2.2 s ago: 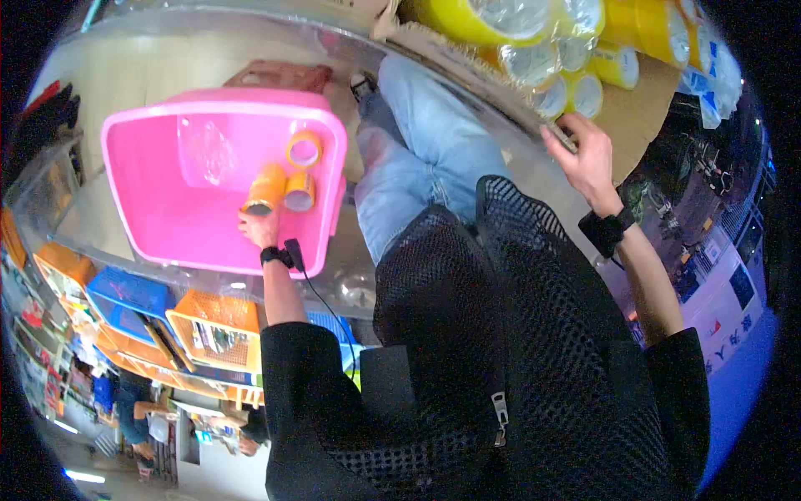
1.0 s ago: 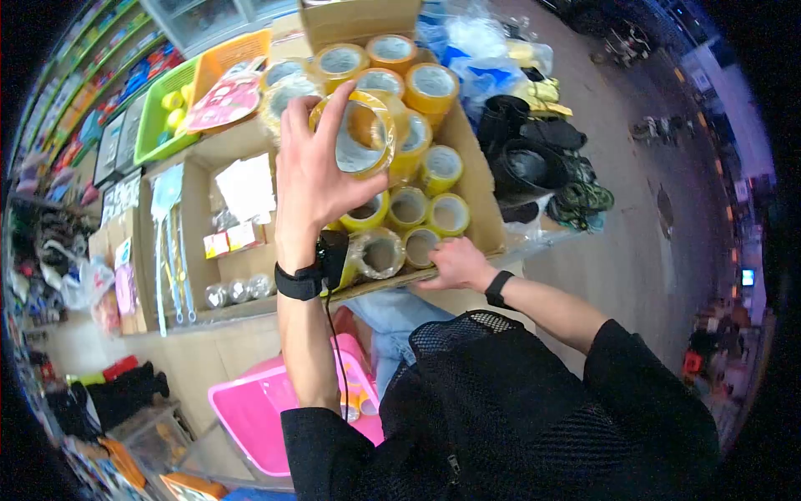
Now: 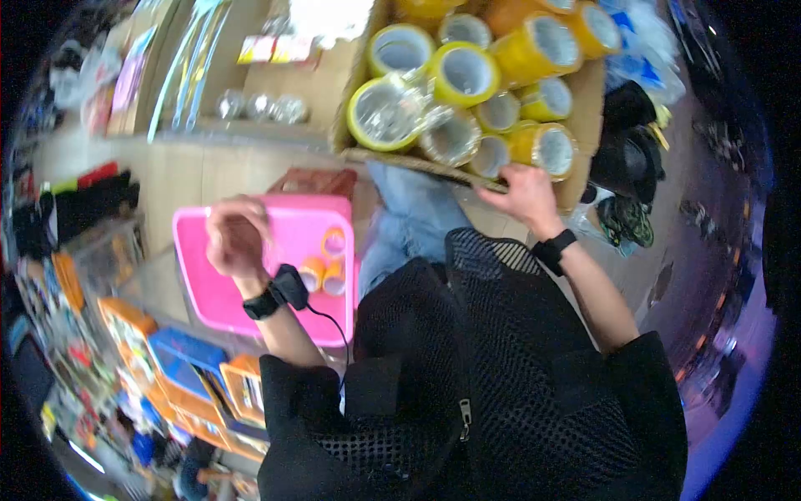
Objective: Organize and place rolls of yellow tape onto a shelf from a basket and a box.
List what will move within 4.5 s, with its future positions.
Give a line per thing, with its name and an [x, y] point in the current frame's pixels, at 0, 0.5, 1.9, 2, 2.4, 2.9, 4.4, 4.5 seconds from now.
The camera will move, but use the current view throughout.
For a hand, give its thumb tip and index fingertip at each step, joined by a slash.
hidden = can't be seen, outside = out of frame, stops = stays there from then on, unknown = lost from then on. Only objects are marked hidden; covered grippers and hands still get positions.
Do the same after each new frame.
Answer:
wrapped yellow tape stack: [310, 273] [308, 271] [248, 284] [230, 272] outside [504, 67] [498, 72] [532, 85]
yellow tape roll: [334, 279] [334, 279] [276, 314] [261, 309] [439, 53] hidden [542, 89] [542, 89]
left hand: [215, 226]/[256, 206] [317, 262]/[314, 261] [249, 310]/[253, 303] [214, 305]/[231, 296] [375, 29]/[359, 17] [490, 78]/[458, 47] [496, 89]/[505, 11] [523, 97]/[559, 30]

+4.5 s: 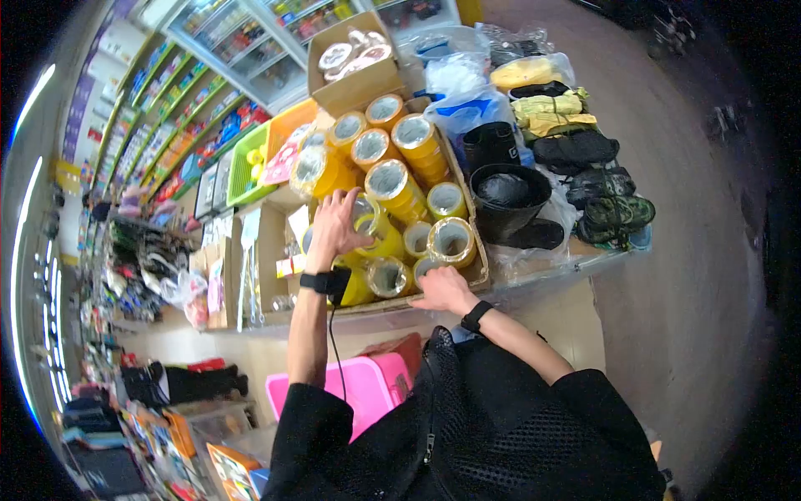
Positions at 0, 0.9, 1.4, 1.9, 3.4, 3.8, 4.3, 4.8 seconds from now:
wrapped yellow tape stack: [372, 223] [446, 173] [444, 184] [436, 182] stops
yellow tape roll: [319, 241] [319, 241] [319, 241] [327, 240] [403, 242] stops
yellow tape roll: [367, 377] [367, 377] [367, 377] [367, 377] [367, 377] [367, 377] [412, 383] [401, 396]
left hand: [368, 235]/[357, 183] [437, 190]/[440, 138] [448, 198]/[446, 155] [338, 245]/[305, 219] [364, 263]/[352, 249] [337, 400]/[330, 398] [416, 390]/[410, 384] [406, 396]/[399, 393]
right hand: [413, 301]/[431, 284] [412, 300]/[431, 284] [413, 300]/[433, 284] [411, 298]/[427, 283] [412, 301]/[429, 285] [402, 288]/[414, 275] [439, 277]/[447, 267] [425, 295]/[437, 281]

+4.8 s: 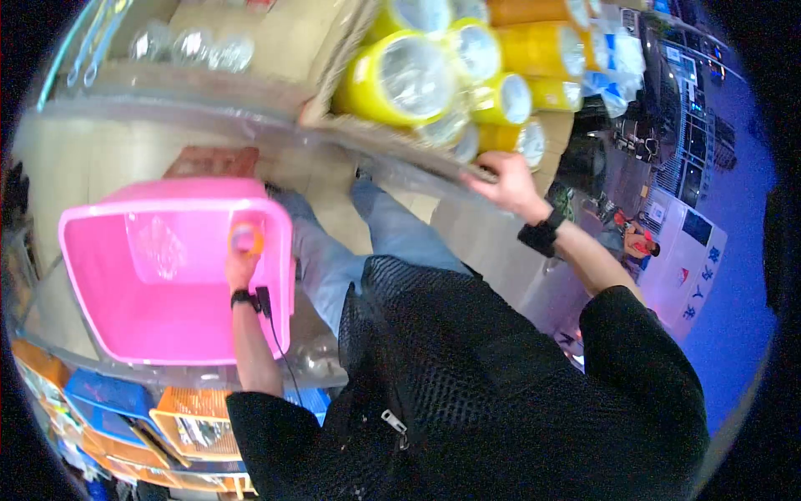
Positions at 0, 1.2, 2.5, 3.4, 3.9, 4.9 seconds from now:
yellow tape roll: [245, 239] [527, 92] [519, 94] stops
pink plastic basket: [175, 269] [175, 269] [176, 271] [170, 274] [178, 268] [146, 271]
left hand: [259, 245]/[245, 236] [543, 145]/[536, 111] [273, 314]/[279, 320] [286, 320]/[277, 326] [280, 315]/[259, 323] [285, 323]/[266, 326]
right hand: [465, 175]/[478, 165] [475, 170]/[468, 166] [458, 173]/[471, 162] [459, 168]/[472, 156] [463, 170]/[471, 150] [468, 171]/[477, 152]

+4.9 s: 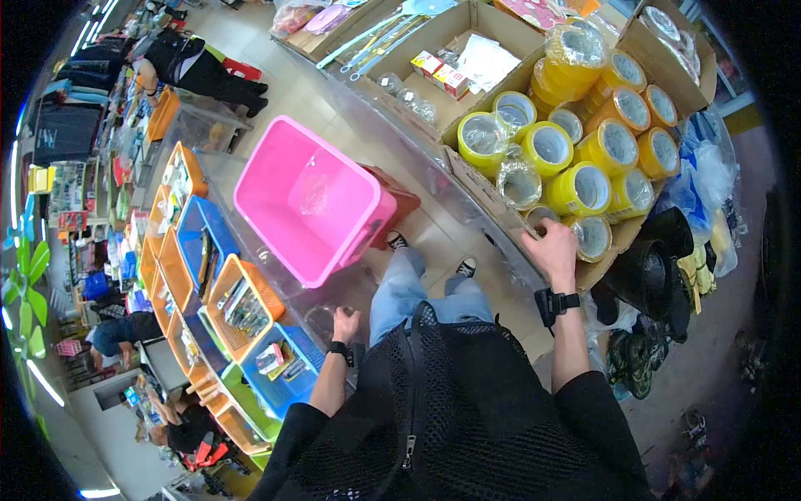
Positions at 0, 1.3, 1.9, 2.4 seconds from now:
pink plastic basket: [313, 200] [276, 153] stops
left hand: [359, 307]/[346, 303] [314, 187]/[308, 190] [299, 177]/[310, 190] [285, 187]/[299, 193]
right hand: [526, 229]/[542, 226] [400, 106]/[404, 105] [449, 50]/[467, 67] [441, 87]/[457, 64]

